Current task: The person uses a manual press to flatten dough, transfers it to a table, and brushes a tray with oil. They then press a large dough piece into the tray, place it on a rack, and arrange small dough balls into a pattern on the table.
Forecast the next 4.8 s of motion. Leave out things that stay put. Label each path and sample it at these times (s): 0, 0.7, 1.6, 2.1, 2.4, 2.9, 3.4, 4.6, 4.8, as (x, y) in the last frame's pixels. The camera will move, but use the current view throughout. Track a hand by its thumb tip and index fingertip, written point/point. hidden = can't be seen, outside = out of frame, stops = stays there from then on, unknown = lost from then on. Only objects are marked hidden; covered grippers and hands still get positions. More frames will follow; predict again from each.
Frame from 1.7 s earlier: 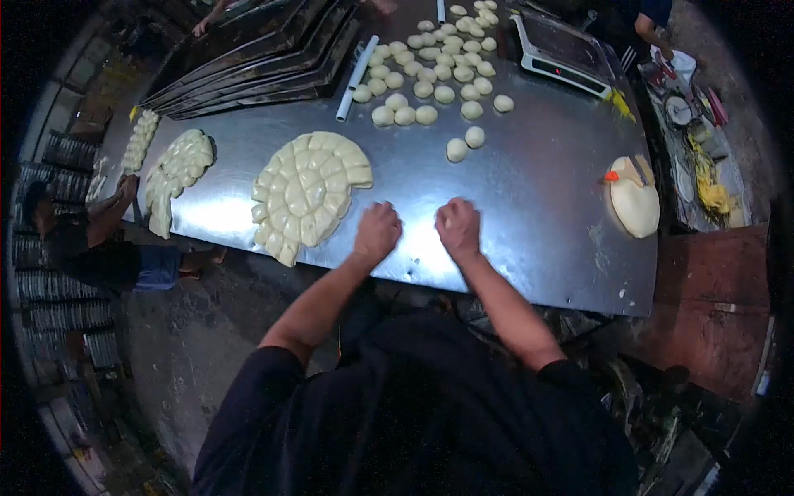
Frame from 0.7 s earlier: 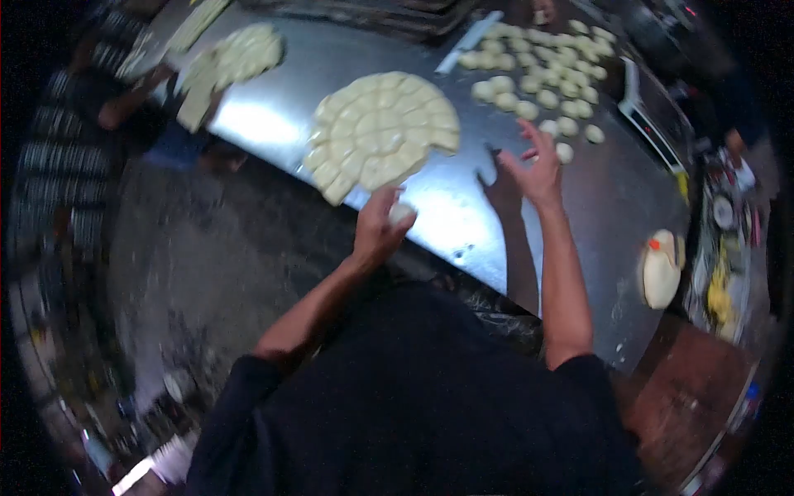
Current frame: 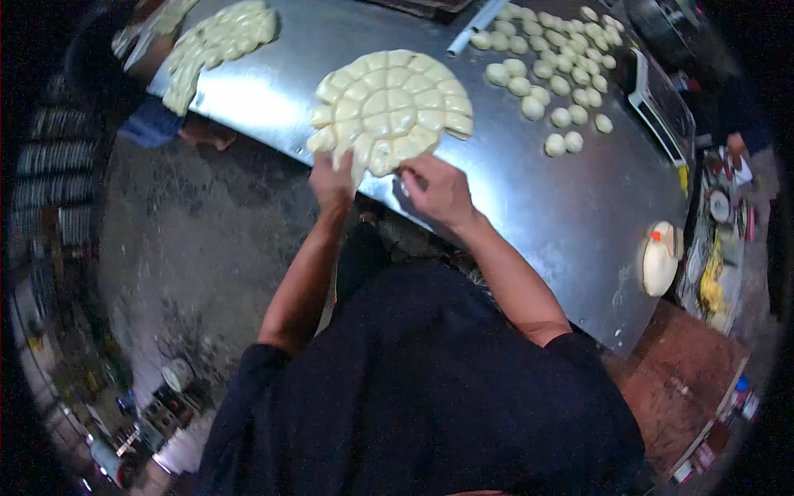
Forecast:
dough ball: hidden (557, 272) (530, 234) (554, 236) (528, 197) hidden hidden hidden hidden
dough ball: (344, 159) (419, 212) (464, 211) (453, 199) (451, 225) (486, 112) (527, 126) stops
dough ball: hidden hidden hidden hidden hidden hidden hidden (551, 233) (582, 242)
dough ball: hidden hidden hidden (327, 141) (327, 141) (327, 141) (313, 180) (496, 223) (468, 182)
left hand: (351, 149)/(337, 155) (448, 222)/(440, 207) (490, 223)/(487, 216) (486, 211)/(483, 206) (462, 241)/(476, 232) (423, 136)/(419, 118) (327, 164)/(310, 161) (514, 224)/(513, 221) (488, 186)/(488, 179)
right hand: (409, 176)/(407, 165) (557, 267)/(559, 267) (520, 221)/(525, 222) (545, 221)/(549, 221) (524, 206)/(530, 186) (492, 120)/(502, 95) (508, 161)/(506, 160) (543, 226)/(552, 224) (576, 231)/(578, 230)

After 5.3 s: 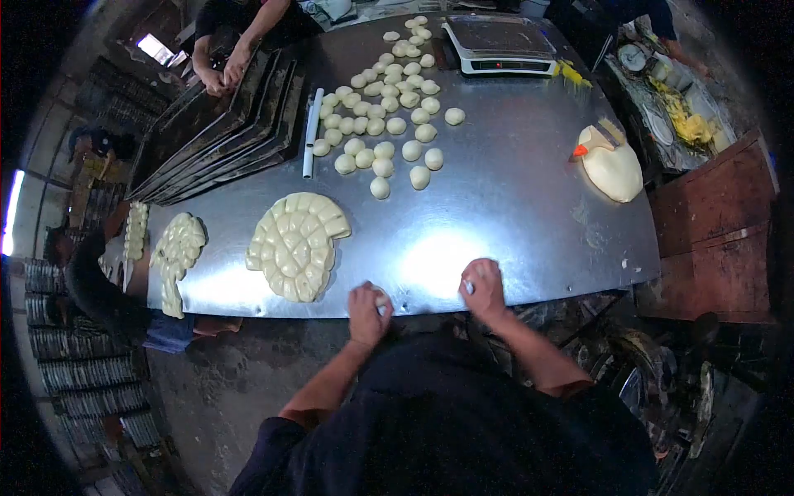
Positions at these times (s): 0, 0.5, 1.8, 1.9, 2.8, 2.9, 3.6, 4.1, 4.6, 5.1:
dough ball: (474, 285) (459, 300) hidden hidden hidden hidden hidden hidden hidden hidden
dough ball: hidden hidden (347, 210) (365, 224) (501, 289) (477, 266) (482, 270) (440, 280) (418, 216) (412, 205)
dough ball: hidden hidden hidden hidden (369, 311) (382, 280) (369, 304) (388, 296) (378, 310) (325, 197)
left hand: (389, 302)/(380, 295) (386, 316)/(385, 302) (294, 325)/(296, 322) (302, 321)/(304, 316) (386, 297)/(375, 300) (400, 267)/(391, 268) (378, 296)/(374, 293) (399, 291)/(395, 289) (385, 320)/(383, 308) (293, 301)/(275, 283)
right hand: (463, 278)/(466, 274) (452, 304)/(450, 297) (313, 224)/(324, 209) (333, 233)/(341, 223) (491, 285)/(498, 282) (450, 260)/(456, 258) (465, 267)/(468, 265) (420, 284)/(422, 282) (400, 229)/(402, 211) (307, 219)/(305, 193)

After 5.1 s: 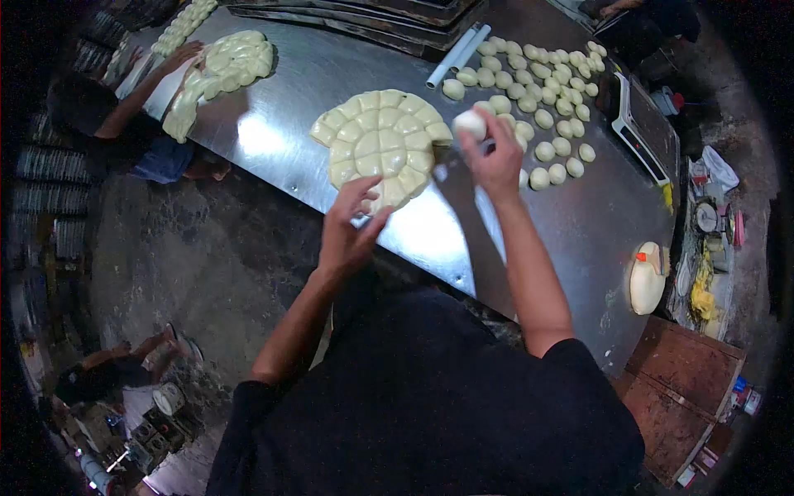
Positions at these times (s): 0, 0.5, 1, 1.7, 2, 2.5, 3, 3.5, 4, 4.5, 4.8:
dough ball: hidden (426, 126) (476, 233) (529, 278) (541, 246) (511, 265) (481, 263) (600, 129) stops
dough ball: hidden hidden (463, 226) (416, 230) (418, 196) (417, 236) (428, 261) (418, 241) (616, 125) (605, 130) (605, 130)
dough ball: hidden hidden hidden hidden hidden hidden hidden hidden hidden (324, 254) (413, 234)
dough ball: hidden hidden hidden hidden hidden hidden hidden hidden hidden (326, 238) (437, 231)
left hand: (389, 211)/(378, 177) (367, 232)/(370, 225) (503, 214)/(495, 236) (452, 241)/(452, 235) (463, 208)/(462, 206) (453, 248)/(452, 244) (464, 288)/(464, 280) (456, 266)/(451, 237) (329, 181)/(323, 196) (326, 237)/(314, 235) (420, 229)/(409, 204)
right hand: (460, 139)/(472, 114) (422, 127)/(437, 127) (531, 265)/(526, 245) (553, 279)/(557, 278) (560, 247)/(564, 250) (531, 272)/(536, 273) (507, 278)/(510, 275) (582, 202)/(600, 181) (615, 151)/(633, 145) (495, 236)/(492, 231) (493, 236)/(492, 216)

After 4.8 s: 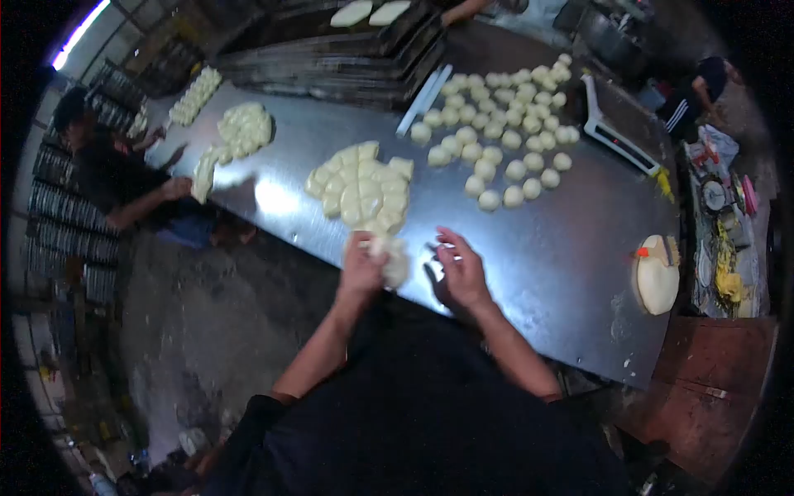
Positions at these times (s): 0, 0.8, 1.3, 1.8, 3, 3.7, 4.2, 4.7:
dough ball: (395, 268) (550, 273) (521, 292) (482, 293) (541, 202) stops
dough ball: (378, 247) (405, 237) (416, 268) (432, 285) (472, 183) (457, 167) stops
dough ball: hidden hidden hidden hidden hidden (478, 268) (532, 299) (527, 260)
dough ball: hidden hidden hidden (365, 243) (360, 235) (450, 279) (435, 268) (452, 238)
left hand: (385, 256)/(373, 235) (432, 236)/(430, 230) (431, 270)/(428, 263) (450, 293)/(446, 288) (380, 234)/(362, 227) (461, 232)/(470, 248) (474, 281)/(464, 275) (471, 243)/(466, 240)
right hand: (441, 248)/(442, 232) (553, 261)/(556, 260) (522, 281)/(527, 280) (477, 291)/(481, 288) (454, 183)/(461, 159) (472, 269)/(482, 251) (521, 284)/(525, 284) (518, 252)/(520, 250)

